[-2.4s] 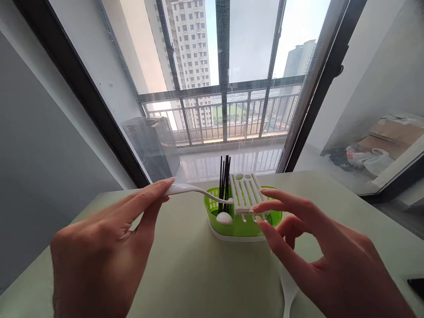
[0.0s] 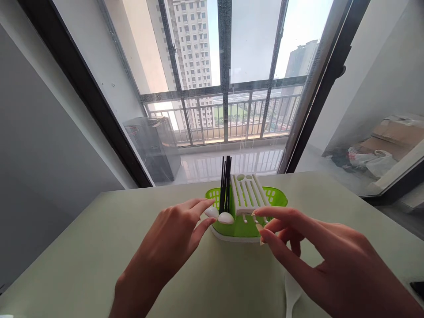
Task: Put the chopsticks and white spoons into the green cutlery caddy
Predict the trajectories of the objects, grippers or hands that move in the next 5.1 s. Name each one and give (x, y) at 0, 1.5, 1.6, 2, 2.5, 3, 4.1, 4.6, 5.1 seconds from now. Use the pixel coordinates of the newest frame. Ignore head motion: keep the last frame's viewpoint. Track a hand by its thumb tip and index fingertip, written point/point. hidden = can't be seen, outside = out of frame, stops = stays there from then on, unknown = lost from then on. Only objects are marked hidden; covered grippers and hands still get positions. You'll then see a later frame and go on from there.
white plastic spoon: (291, 299) (266, 250) (253, 232) (228, 202) (232, 196) (193, 170) (206, 198) (263, 181) (263, 181)
left hand: (214, 219)/(219, 204) (264, 280)/(264, 290) (266, 256)/(260, 268) (244, 207)/(239, 217) (193, 180)/(201, 193) (170, 169)/(173, 174) (211, 193)/(201, 204) (187, 180)/(190, 189) (199, 200)/(198, 208)
right hand: (266, 234)/(257, 221) (314, 212)/(312, 203) unknown

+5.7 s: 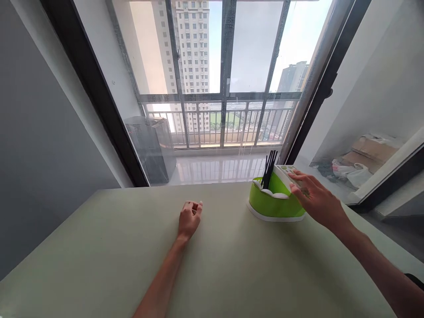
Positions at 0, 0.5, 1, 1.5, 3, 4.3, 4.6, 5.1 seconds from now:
green cutlery caddy: (277, 198) (291, 194) stops
left hand: (202, 202)/(201, 210) (205, 208)/(203, 217) (215, 237)/(209, 249) (210, 241)/(198, 248) (210, 239)/(198, 246) stops
right hand: (292, 185)/(288, 176) (308, 188)/(301, 174) (239, 242)/(231, 223) (230, 246)/(225, 228) (232, 245)/(223, 228) (233, 245)/(224, 232) (266, 224)/(261, 223) (306, 213)/(318, 199)

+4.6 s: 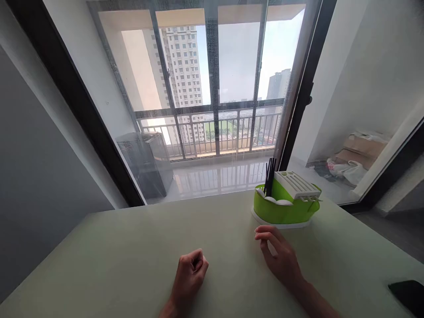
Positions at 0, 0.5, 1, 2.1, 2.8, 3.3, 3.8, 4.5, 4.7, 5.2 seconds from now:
green cutlery caddy: (287, 202) (287, 202) (285, 200) (239, 220) (239, 227) stops
bunch of black chopsticks: (270, 178) (270, 178) (270, 178) (270, 178) (270, 178) (216, 199) (217, 199) (211, 197) (208, 193) (193, 186)
left hand: (206, 261)/(194, 269) (206, 259)/(194, 268) (207, 259)/(194, 268) (207, 258)/(194, 269) (190, 203)/(187, 207) (225, 188)/(220, 185) (225, 186)/(220, 185) (209, 176)/(206, 176) (203, 172)/(200, 171) (173, 167)/(173, 168)
right hand: (264, 239)/(258, 239) (305, 222)/(315, 207) (296, 223)/(304, 207) (258, 244)/(255, 233) (258, 243)/(253, 235) stops

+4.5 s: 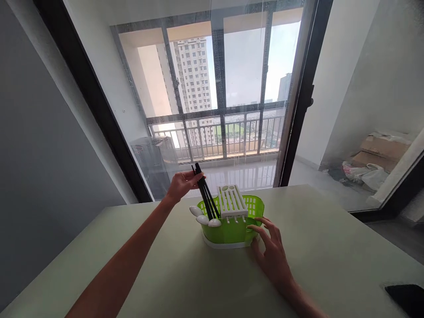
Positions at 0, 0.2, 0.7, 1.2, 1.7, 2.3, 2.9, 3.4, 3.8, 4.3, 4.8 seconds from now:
bunch of black chopsticks: (206, 192) (203, 189) (191, 182) (153, 222) (106, 290) (101, 301) (104, 315) stops
left hand: (205, 174)/(205, 174) (200, 170)/(199, 170) (176, 166)/(176, 167) (149, 199)/(149, 199) (135, 251)/(131, 260) (127, 269)/(121, 265) (127, 260)/(119, 258) (178, 210)/(178, 197) (218, 243)/(220, 212) (221, 230)/(213, 225) (217, 222)/(214, 223)

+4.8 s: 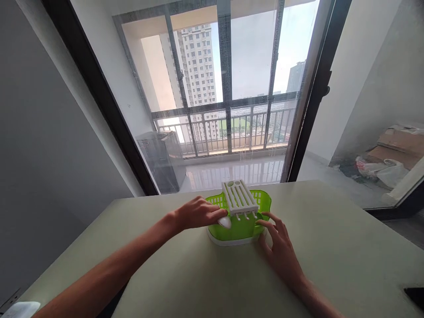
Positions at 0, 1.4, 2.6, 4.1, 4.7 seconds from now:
white plastic spoon: (225, 222) (170, 229) (156, 285) (159, 270) (159, 270)
white plastic spoon: hidden (158, 242) (155, 297) (160, 283) (160, 283)
white plastic spoon: hidden (135, 241) (137, 304) (141, 276) (141, 276)
left hand: (223, 215)/(219, 216) (173, 213)/(165, 224) (173, 269)/(161, 267) (204, 210)/(205, 202) (250, 216)/(247, 197)
right hand: (262, 233)/(256, 224) (261, 235)/(257, 225) (263, 235)/(260, 225) (264, 235)/(259, 225) (263, 235)/(264, 216)

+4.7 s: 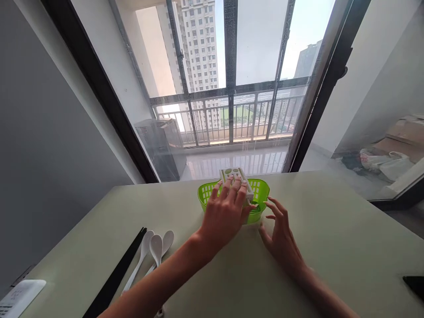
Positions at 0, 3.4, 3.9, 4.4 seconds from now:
green cutlery caddy: (234, 196) (161, 196) stops
left hand: (250, 204)/(248, 185) (257, 254)/(267, 259) (258, 253)/(269, 259) (256, 249)/(267, 257)

